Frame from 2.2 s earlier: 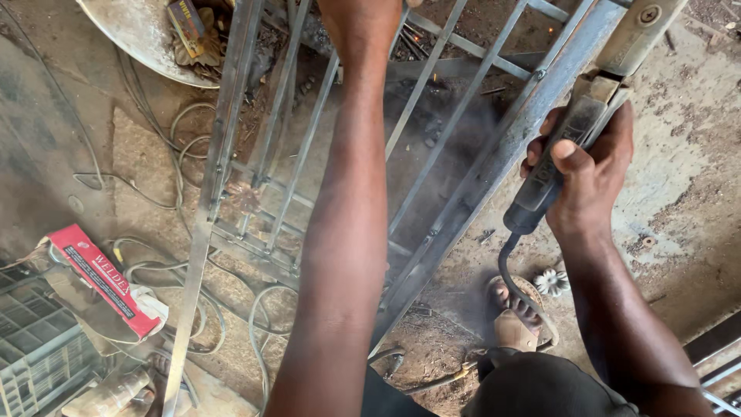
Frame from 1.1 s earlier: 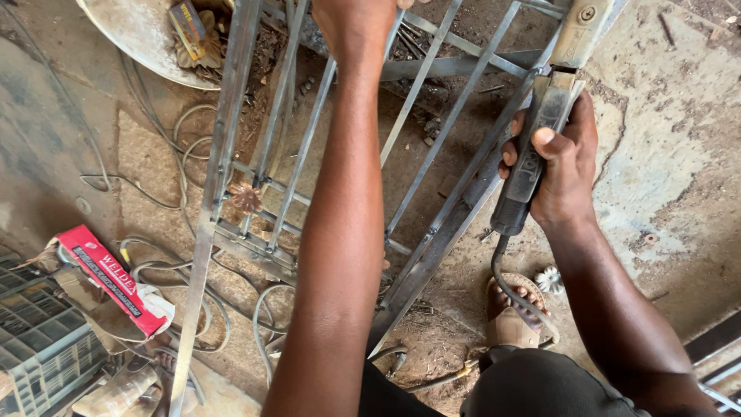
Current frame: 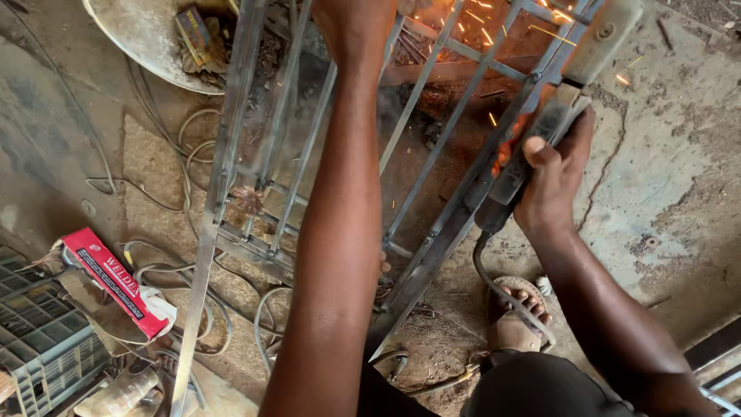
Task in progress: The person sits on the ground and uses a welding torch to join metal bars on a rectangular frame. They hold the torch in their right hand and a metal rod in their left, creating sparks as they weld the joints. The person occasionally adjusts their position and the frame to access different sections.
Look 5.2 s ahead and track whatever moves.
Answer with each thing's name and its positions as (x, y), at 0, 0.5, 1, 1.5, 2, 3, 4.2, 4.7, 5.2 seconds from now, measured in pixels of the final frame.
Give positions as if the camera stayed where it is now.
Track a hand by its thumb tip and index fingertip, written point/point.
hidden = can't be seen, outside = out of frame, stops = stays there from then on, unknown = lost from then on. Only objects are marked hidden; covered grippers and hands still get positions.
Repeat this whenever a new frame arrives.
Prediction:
welding electrode holder: (557, 114) (544, 108) (543, 108) (534, 108) (567, 118) (542, 98) (559, 102) (553, 101) (532, 107)
right hand: (535, 137)/(555, 100) (529, 131)/(542, 95) (539, 134)/(533, 102) (526, 131)/(531, 95) (543, 143)/(573, 102) (528, 115)/(537, 81) (540, 124)/(567, 80) (533, 125)/(555, 84) (521, 126)/(527, 87)

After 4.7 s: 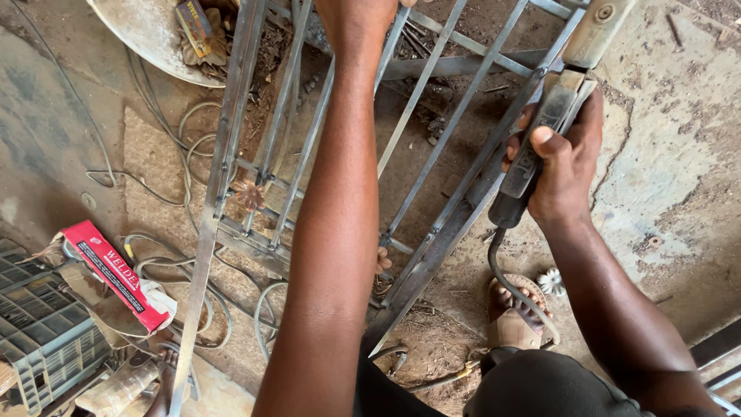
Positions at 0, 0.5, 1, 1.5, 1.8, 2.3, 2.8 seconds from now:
welding electrode holder: (559, 102) (538, 108) (536, 111) (529, 113) (540, 120) (526, 111) (520, 109)
right hand: (539, 125)/(562, 84) (527, 126)/(533, 86) (518, 133)/(535, 94) (517, 130)/(525, 100) (516, 147)/(544, 110) (514, 134)/(525, 94) (505, 130)/(517, 94)

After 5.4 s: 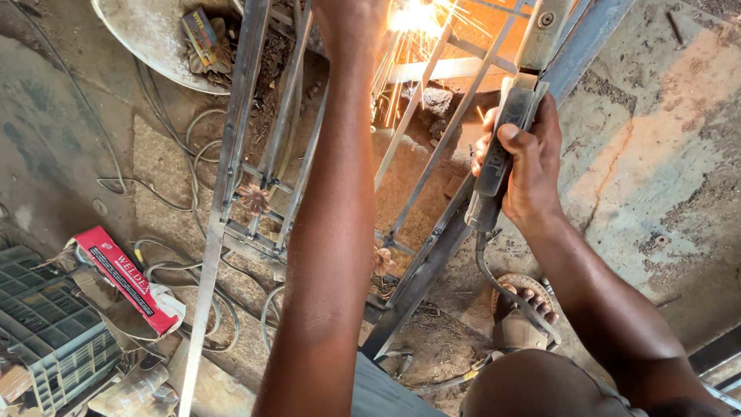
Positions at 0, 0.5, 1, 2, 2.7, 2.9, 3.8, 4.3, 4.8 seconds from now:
welding electrode holder: (519, 107) (543, 123) (586, 118) outside outside outside outside outside outside
silver metal flower ornament: (535, 294) (535, 294) (535, 294) (535, 294) (535, 294) (527, 295) (500, 299) (526, 329) (526, 330)
right hand: (504, 126)/(513, 92) (519, 148)/(559, 103) (553, 144)/(606, 94) outside outside outside outside outside outside

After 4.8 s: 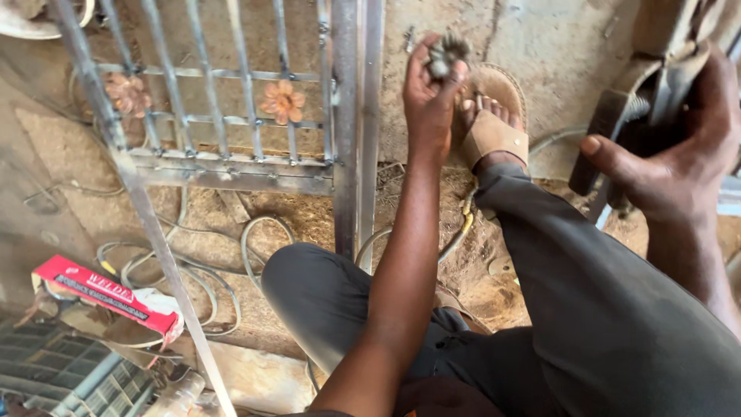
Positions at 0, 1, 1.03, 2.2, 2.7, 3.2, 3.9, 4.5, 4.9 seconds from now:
welding electrode holder: (662, 81) (604, 137) (603, 135) (631, 135) (656, 134) (669, 115) (611, 106) outside hidden
silver metal flower ornament: (446, 57) (425, 85) (423, 84) (426, 44) (422, 34) (407, 50) (407, 74) (395, 25) outside
left hand: (461, 69)/(434, 41) (447, 83)/(415, 71) (445, 81)/(412, 71) (434, 61)/(411, 32) (434, 48)/(405, 29) (415, 54)/(394, 39) (419, 66)/(404, 65) (398, 10)/(394, 15) outside
right hand: (587, 148)/(663, 60) (578, 143)/(587, 165) (579, 143)/(588, 166) (612, 145)/(635, 159) (635, 145)/(648, 157) (643, 139)/(681, 139) (570, 164)/(626, 104) (584, 26)/outside unknown

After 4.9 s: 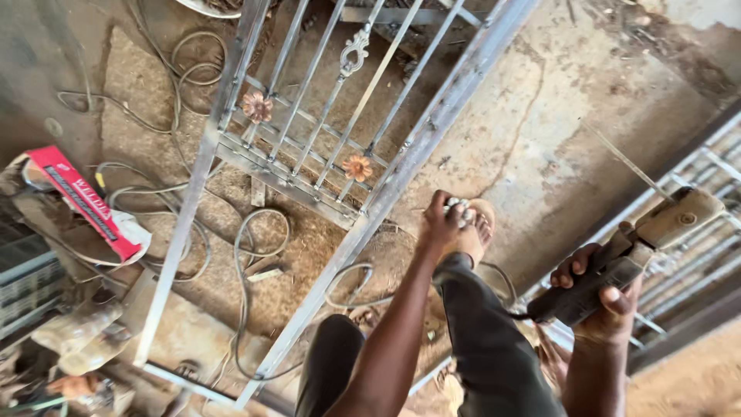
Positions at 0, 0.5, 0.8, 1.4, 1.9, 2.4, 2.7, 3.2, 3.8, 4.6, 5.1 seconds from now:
welding electrode holder: (625, 255) (697, 299) outside hidden outside outside outside outside outside outside outside
silver metal flower ornament: (460, 212) (554, 255) (593, 201) (541, 179) outside (707, 28) (716, 13) (716, 21) (695, 26) (694, 24) (684, 33)
left hand: (459, 205)/(452, 198) (574, 248)/(571, 229) (604, 193)/(608, 184) (552, 162)/(562, 136) outside (703, 32)/(647, 21) (707, 22)/(642, 9) (712, 39)/(654, 23) (709, 39)/(639, 23) (701, 39)/(637, 23) (693, 44)/(625, 32)
right hand: (603, 294)/(606, 246) (633, 322)/(683, 301) outside unknown

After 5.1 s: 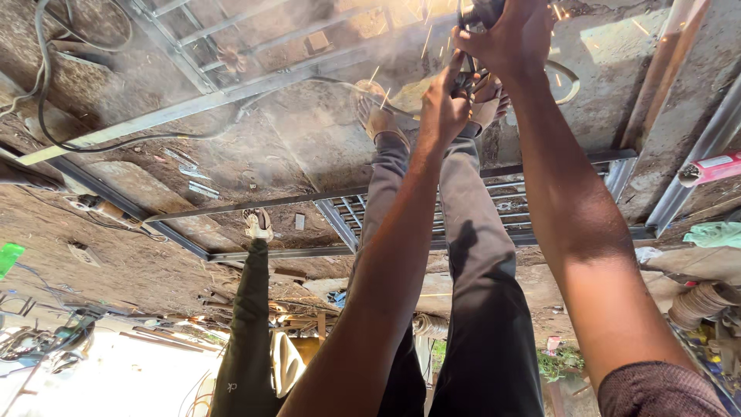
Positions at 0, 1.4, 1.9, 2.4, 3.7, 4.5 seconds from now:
welding electrode holder: (479, 16) outside outside hidden (592, 136) (567, 221)
silver metal flower ornament: (464, 86) (455, 46) (446, 62) (448, 68) hidden hidden
left hand: (459, 95)/(459, 47) (441, 51)/outside (435, 56)/outside (454, 75)/(443, 38) (427, 220)/(428, 198) (380, 256)/(376, 238)
right hand: (464, 34)/outside outside outside unknown

